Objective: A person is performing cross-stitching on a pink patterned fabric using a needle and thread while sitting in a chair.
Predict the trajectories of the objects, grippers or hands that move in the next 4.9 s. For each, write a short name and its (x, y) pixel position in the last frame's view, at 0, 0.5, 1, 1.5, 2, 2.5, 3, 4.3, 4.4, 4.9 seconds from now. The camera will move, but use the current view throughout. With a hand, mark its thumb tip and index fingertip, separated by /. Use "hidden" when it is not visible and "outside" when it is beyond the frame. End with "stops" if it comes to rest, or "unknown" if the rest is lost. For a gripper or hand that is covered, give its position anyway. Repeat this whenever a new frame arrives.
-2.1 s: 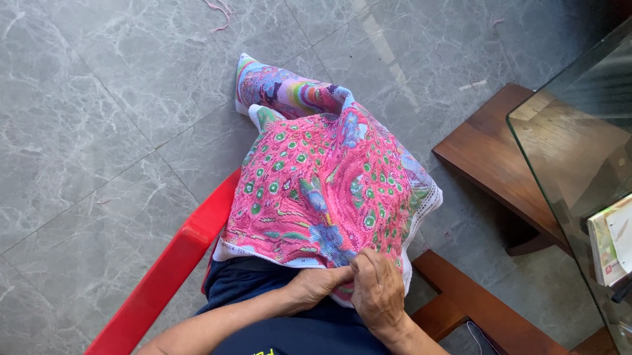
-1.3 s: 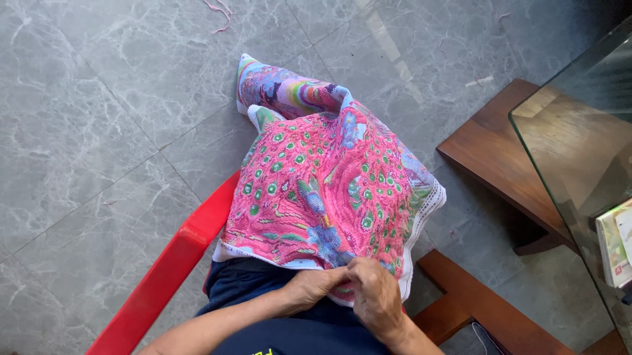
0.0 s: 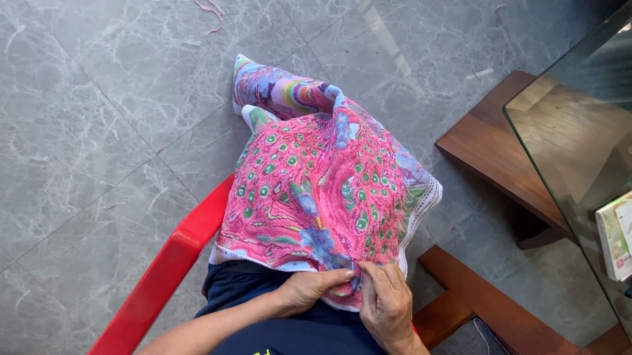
left hand: (352, 273)/(360, 269) (352, 270)/(360, 263) (347, 262)/(351, 258) (347, 261)/(352, 262) (352, 267)/(361, 262) (354, 270)/(360, 266) (353, 270)/(360, 268) (348, 265)/(354, 261) (347, 266)/(354, 261) (347, 262)/(348, 254)
right hand: (365, 272)/(362, 262) (365, 268)/(359, 258) (362, 264)/(360, 260) (362, 261)/(358, 257) (363, 263)/(364, 255) (356, 264)/(347, 255) (389, 254)/(381, 256) (363, 269)/(359, 259) stops

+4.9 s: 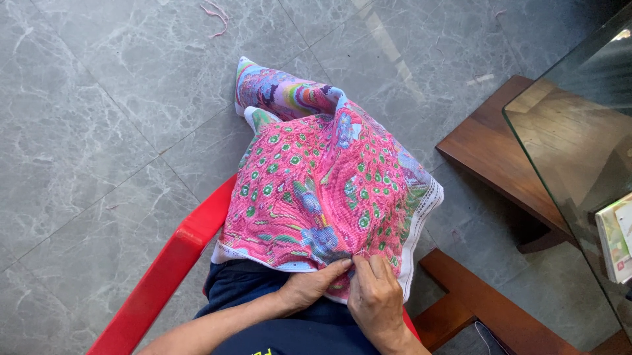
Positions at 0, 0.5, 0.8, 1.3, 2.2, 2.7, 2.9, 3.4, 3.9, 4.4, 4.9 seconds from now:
sewing needle with pink thread: (353, 257) (355, 257) (354, 256) (354, 257) (361, 258) (358, 262) (356, 264) (352, 269) (357, 277) (357, 262) (354, 261)
left hand: (348, 261)/(349, 254) (348, 260)/(354, 258) (345, 259)/(351, 258) (348, 259)/(357, 258) (353, 269)/(359, 265) (356, 271)/(361, 268) (352, 272)/(358, 270) (350, 275)/(348, 278) (351, 272)/(358, 270) stops
right hand: (363, 267)/(356, 257) (362, 263)/(359, 259) (361, 261)/(358, 257) (361, 260)/(357, 255) (365, 264)/(364, 254) (364, 265)/(352, 257) (358, 266)/(351, 259) (348, 292)/(344, 289) (363, 287)/(359, 283) (364, 269)/(361, 258) (363, 265)/(359, 260)

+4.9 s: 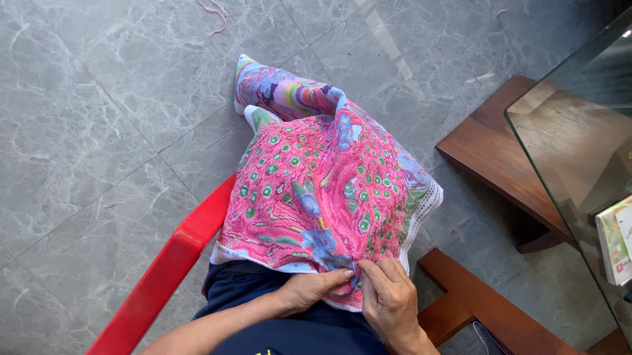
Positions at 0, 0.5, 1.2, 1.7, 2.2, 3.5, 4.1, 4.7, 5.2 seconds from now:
left hand: (351, 273)/(360, 269) (351, 274)/(360, 269) (349, 270)/(353, 261) (348, 260)/(352, 258) (347, 260)/(354, 260) (354, 273)/(360, 266) (346, 269)/(352, 262) stops
right hand: (365, 267)/(361, 262) (368, 265)/(360, 260) (366, 267)/(357, 259) (362, 264)/(359, 262) (359, 262)/(357, 261) (353, 232)/(350, 240) (365, 273)/(364, 260) (363, 269)/(360, 260) (363, 267)/(358, 259)

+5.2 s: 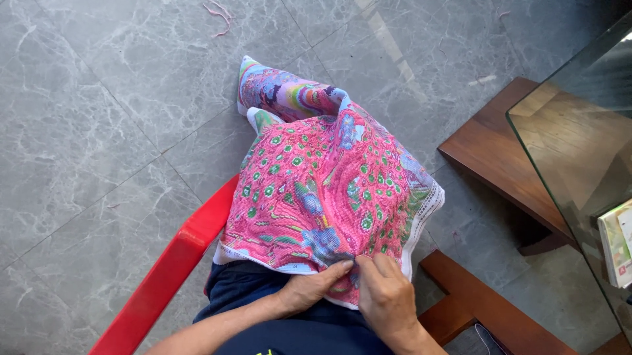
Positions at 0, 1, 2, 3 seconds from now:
left hand: (348, 264)/(353, 260) (348, 263)/(354, 263) (357, 273)/(358, 270) (352, 274)/(362, 269)
right hand: (364, 266)/(359, 258) (362, 262)/(356, 257) (354, 277)/(347, 263) (363, 275)/(364, 263)

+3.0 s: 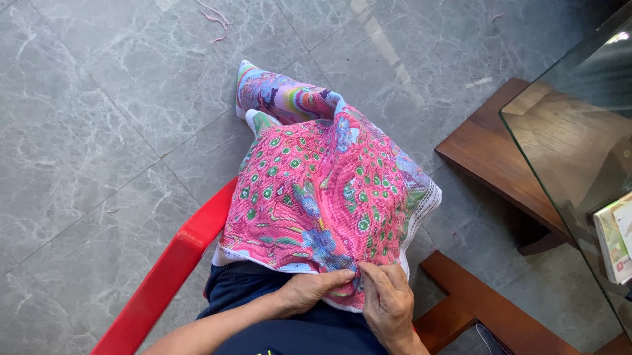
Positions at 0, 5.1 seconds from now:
left hand: (352, 273)/(362, 268) (353, 256)/(358, 253)

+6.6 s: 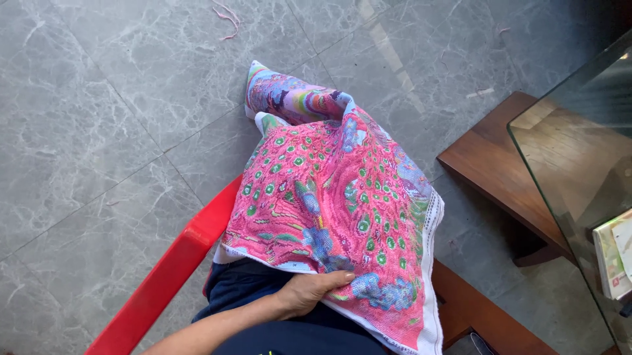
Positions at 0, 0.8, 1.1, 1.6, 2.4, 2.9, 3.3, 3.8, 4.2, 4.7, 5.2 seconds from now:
sewing needle with pink thread: hidden hidden hidden hidden (360, 266) (359, 265) (356, 264) (363, 266) (362, 267) (360, 275) (359, 284)

